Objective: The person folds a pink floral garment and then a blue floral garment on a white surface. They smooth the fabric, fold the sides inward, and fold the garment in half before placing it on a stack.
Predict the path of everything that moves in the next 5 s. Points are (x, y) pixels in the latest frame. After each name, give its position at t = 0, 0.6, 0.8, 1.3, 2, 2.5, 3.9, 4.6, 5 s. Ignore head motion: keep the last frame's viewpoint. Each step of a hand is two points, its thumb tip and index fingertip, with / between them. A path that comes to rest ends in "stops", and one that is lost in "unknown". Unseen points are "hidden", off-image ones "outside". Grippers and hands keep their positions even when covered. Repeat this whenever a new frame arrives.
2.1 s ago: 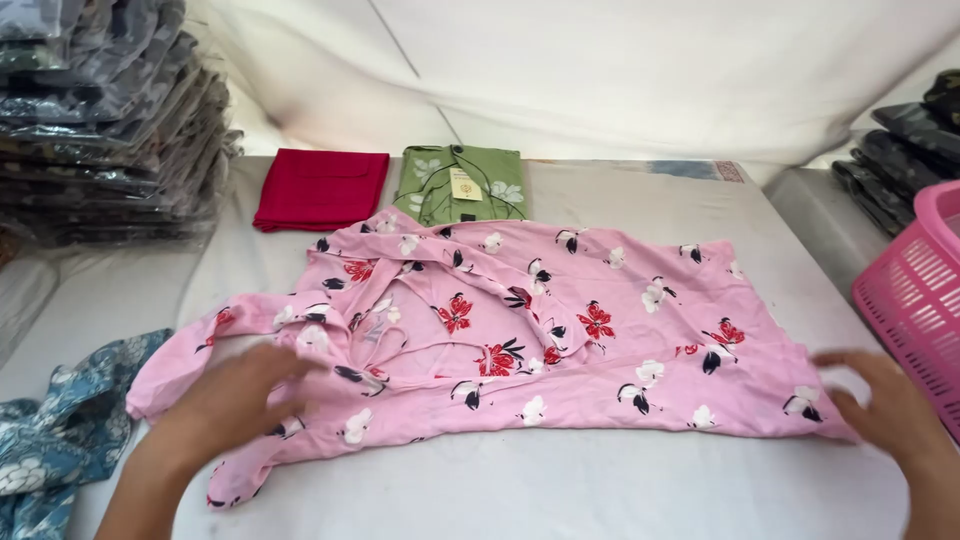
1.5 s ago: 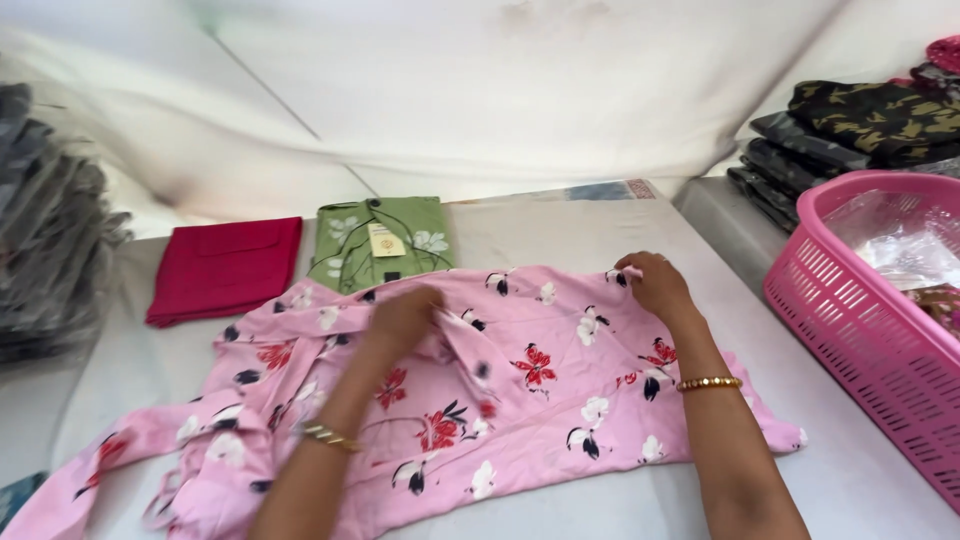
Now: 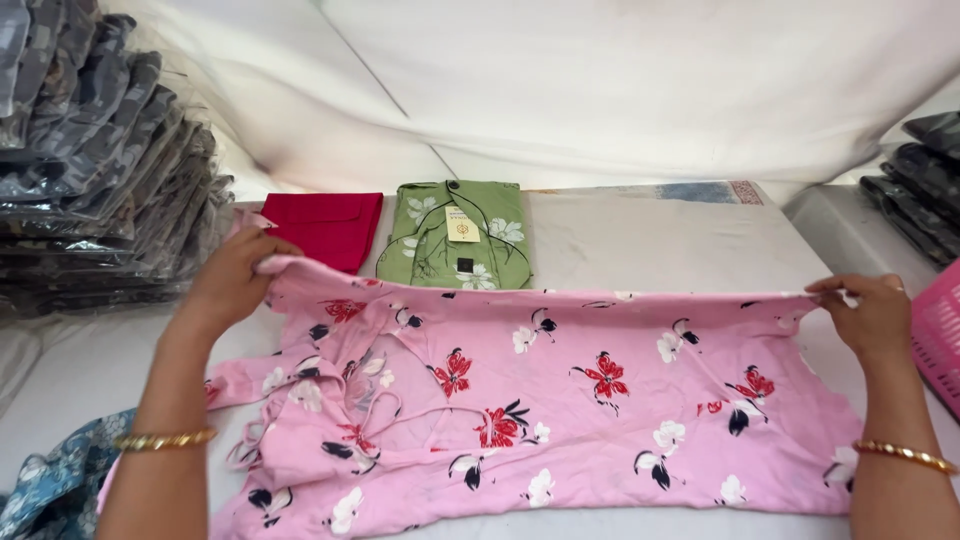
pink floral garment: (533, 405) (517, 423) (517, 423) (529, 422) (509, 410) (514, 409) (549, 412) (560, 419) (544, 419)
left hand: (273, 269)/(292, 250) (279, 456)/(303, 430) (298, 347)/(308, 321) (263, 365)/(263, 339) (185, 342)/(125, 321) (253, 273)/(268, 268) (371, 408)/(365, 400) (357, 404)/(354, 356) (350, 402)/(342, 348)
right hand: (813, 297)/(813, 288) (835, 371)/(814, 348) (765, 338)/(754, 309) (785, 338)/(790, 338) (667, 320)/(670, 279) (486, 401)/(482, 353) (747, 328)/(754, 317) (599, 419)/(586, 399) (675, 354)/(667, 345)

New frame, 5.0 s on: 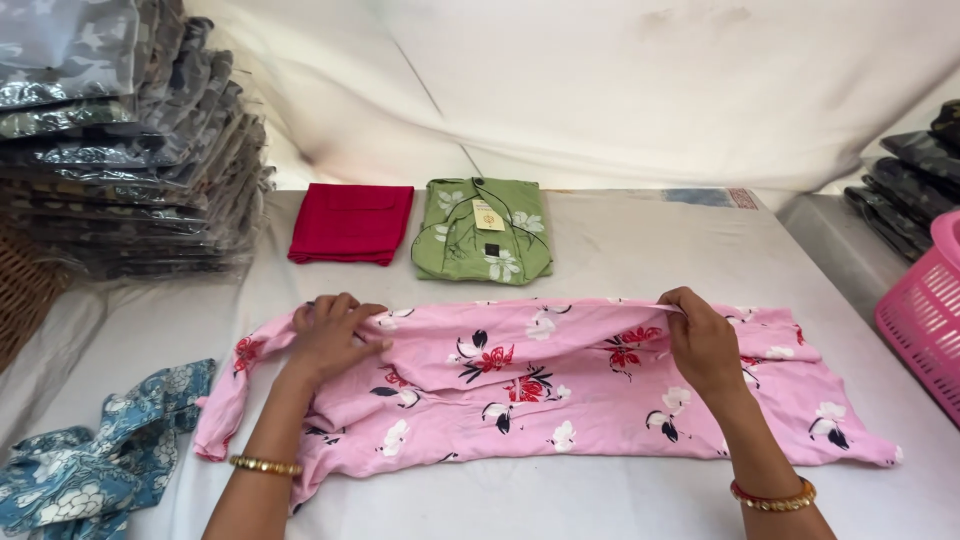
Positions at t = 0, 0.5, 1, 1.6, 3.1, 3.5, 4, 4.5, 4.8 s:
pink floral garment: (555, 378) (553, 382) (534, 385) (543, 363) (547, 367) (552, 372) (549, 369) (521, 380) (529, 383)
left hand: (388, 352)/(380, 307) (346, 327)/(336, 318) (351, 332)/(335, 314) (225, 353)/(201, 311) (294, 439)/(299, 393) (288, 413)/(293, 385) (280, 413)/(285, 398) (276, 422)/(282, 408) (274, 427)/(283, 411)
right hand: (672, 310)/(666, 303) (697, 331)/(684, 311) (695, 316)/(705, 312) (684, 297)/(692, 283) (678, 264)/(688, 241) (675, 349)/(669, 319) (752, 285)/(731, 265) (782, 326)/(787, 288) (763, 408)/(742, 371)

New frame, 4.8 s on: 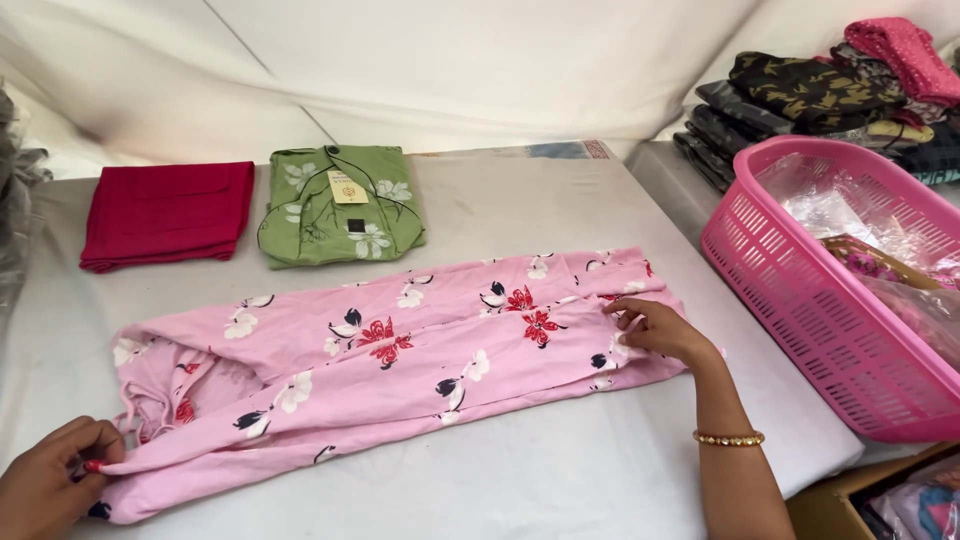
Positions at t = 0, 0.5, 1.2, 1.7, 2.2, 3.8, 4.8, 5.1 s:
pink floral garment: (420, 360) (437, 347) (455, 349) (457, 348) (450, 346) (437, 354) (452, 353) (452, 353)
left hand: (104, 479)/(114, 458) (134, 458)/(131, 426) (118, 495)/(106, 455) (126, 530)/(124, 475) (104, 378)/(65, 361) (111, 360)/(86, 351) (228, 329)/(246, 307) (480, 363)/(497, 340)
right hand: (624, 343)/(605, 314) (572, 306)/(578, 299) (607, 296)/(610, 272) (614, 307)/(611, 285) (622, 304)/(622, 288) (619, 310)/(619, 297) (692, 315)/(698, 301) (676, 307)/(692, 294)

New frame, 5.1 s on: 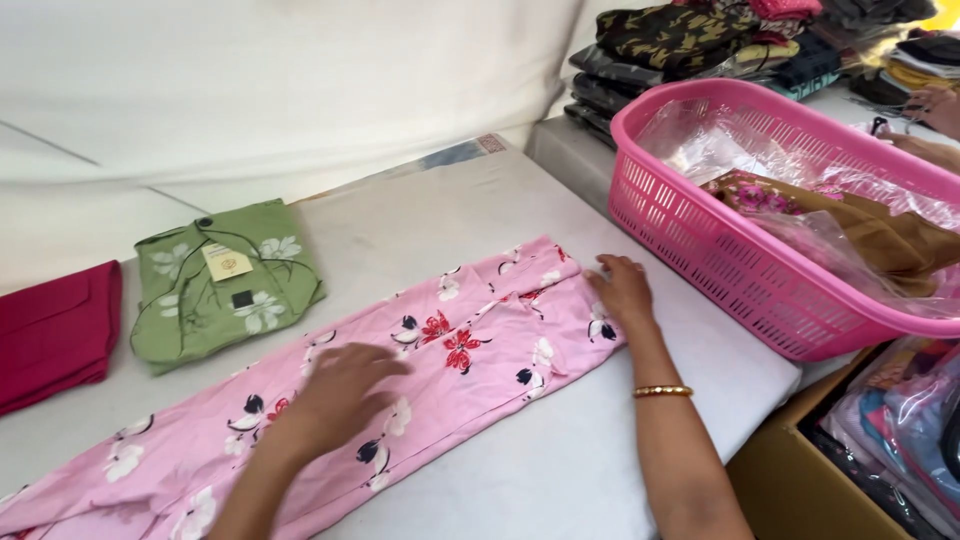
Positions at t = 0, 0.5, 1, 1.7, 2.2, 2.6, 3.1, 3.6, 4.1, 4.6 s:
pink floral garment: (322, 408) (352, 387) (336, 390) (309, 399) (301, 398) (318, 390) (317, 393) (278, 412) (300, 410) (299, 400)
left hand: (389, 399)/(404, 369) (520, 340)/(505, 298) (520, 336)/(508, 298) (520, 336)/(508, 299) (519, 338)/(507, 295) (524, 347)/(517, 296) (512, 323)/(512, 288) (490, 296)/(458, 259) (483, 310)/(476, 270) (483, 304)/(474, 265)
right hand: (588, 275)/(601, 258) (548, 270)/(580, 253) (561, 264)/(582, 249) (577, 263)/(569, 263) (580, 239)/(577, 240) (581, 252)/(591, 234) (561, 269)/(577, 251) (504, 272)/(506, 252) (511, 283)/(499, 261) (638, 258)/(634, 250)

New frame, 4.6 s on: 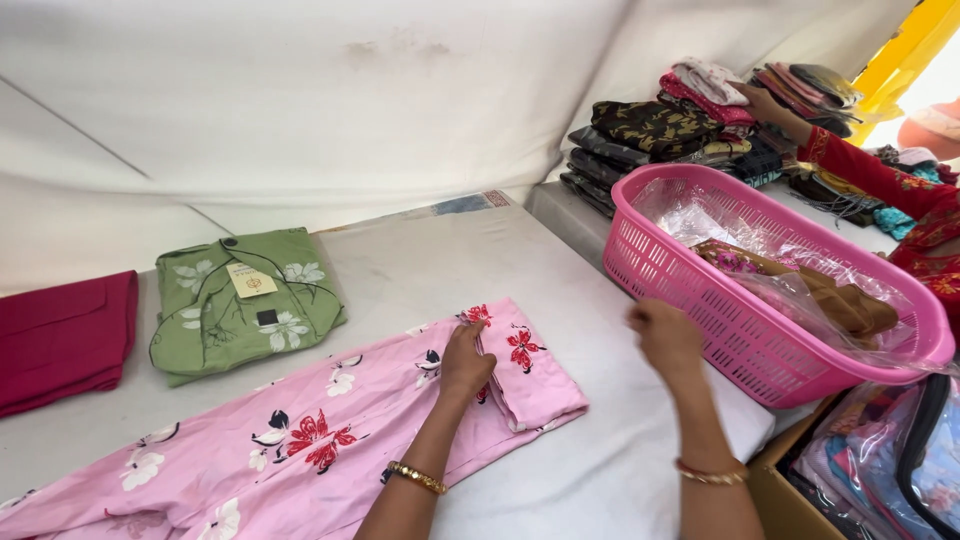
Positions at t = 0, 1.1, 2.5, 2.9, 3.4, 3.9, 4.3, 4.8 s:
pink floral garment: (330, 435) (261, 475) (173, 525) (166, 528) outside outside outside (197, 393)
left hand: (488, 357)/(481, 319) (414, 341)/(422, 364) (251, 456)/(257, 423) (265, 535)/(210, 469) outside outside outside (19, 342)/(22, 301)
right hand: (635, 324)/(631, 317) (427, 375)/(421, 321) (279, 410)/(268, 344) (231, 422)/(192, 435) outside outside (55, 355)/(25, 338) (286, 262)/(284, 249)

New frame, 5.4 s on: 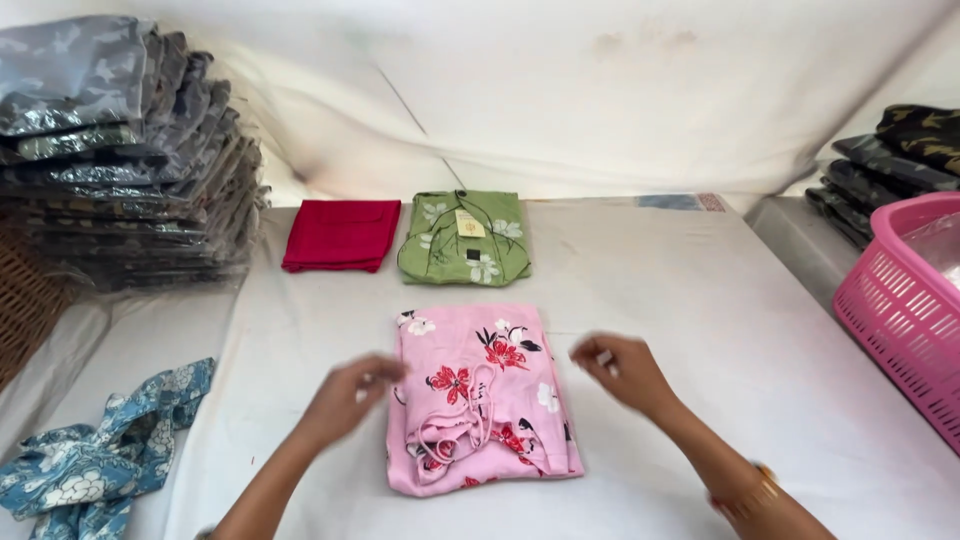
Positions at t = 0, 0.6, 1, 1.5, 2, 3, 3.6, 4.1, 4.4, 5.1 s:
left hand: (385, 386)/(403, 369) (410, 335)/(388, 311) (407, 334)/(389, 301) (400, 348)/(378, 307) (403, 375)/(402, 329) (419, 431)/(389, 361) (422, 420)/(416, 406) (418, 401)/(419, 383) (420, 402)/(418, 383) (418, 418)/(428, 390)
right hand: (581, 358)/(574, 354) (536, 316)/(530, 309) (536, 311)/(540, 298) (529, 325)/(530, 305) (540, 362)/(529, 330) (544, 421)/(542, 369) (475, 412)/(442, 397) (453, 428)/(440, 412) (456, 421)/(445, 412) (483, 407)/(475, 389)

